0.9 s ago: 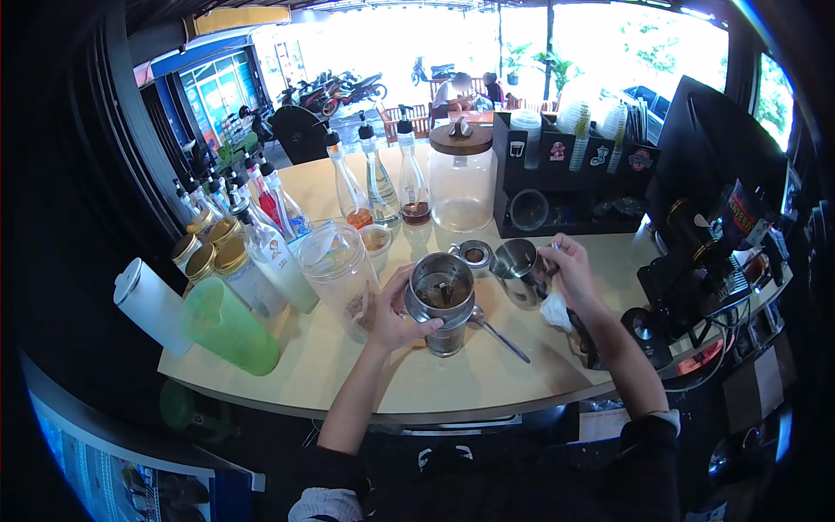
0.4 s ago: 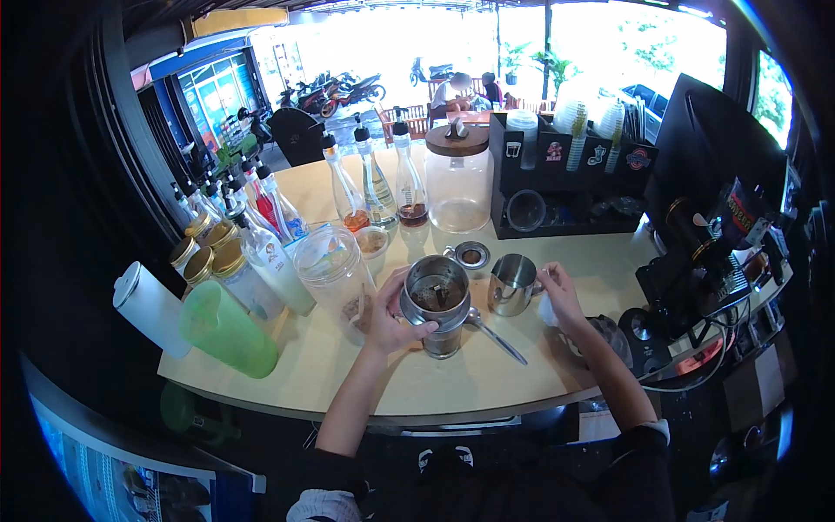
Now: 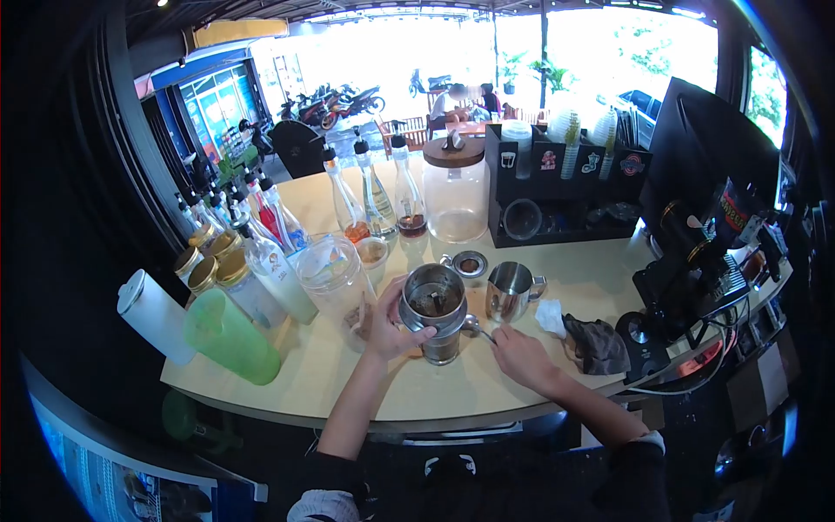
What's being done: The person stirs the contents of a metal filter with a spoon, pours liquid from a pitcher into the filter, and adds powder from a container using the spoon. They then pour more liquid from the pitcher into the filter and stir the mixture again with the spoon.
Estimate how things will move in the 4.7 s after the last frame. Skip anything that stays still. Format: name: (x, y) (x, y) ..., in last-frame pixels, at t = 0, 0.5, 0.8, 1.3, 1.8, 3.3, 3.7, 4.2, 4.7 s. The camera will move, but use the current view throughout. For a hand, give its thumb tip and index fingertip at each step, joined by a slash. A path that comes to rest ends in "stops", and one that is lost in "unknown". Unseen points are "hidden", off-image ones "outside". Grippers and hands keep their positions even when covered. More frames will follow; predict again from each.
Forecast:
metal coffee filter: (433, 298) (433, 297) (432, 294) (427, 293) (426, 287) stops
metal spoon: (491, 338) (491, 270) (441, 279) (436, 269) (431, 275) (419, 264) (424, 265) (436, 265) (426, 262)
left hand: (434, 330)/(418, 272) (460, 319)/(419, 268) (449, 318)/(427, 259) (431, 325)/(433, 255) (427, 322)/(433, 250) (439, 305)/(422, 238) (443, 304)/(425, 237) (432, 312)/(430, 243) (428, 314)/(431, 242)
right hand: (495, 347)/(501, 336) (538, 292)/(528, 280) (482, 292)/(459, 276) (480, 282)/(459, 269) (479, 280)/(452, 272) (462, 281)/(462, 268) (459, 285)/(459, 270) (472, 277)/(457, 267) (461, 268)/(451, 267)

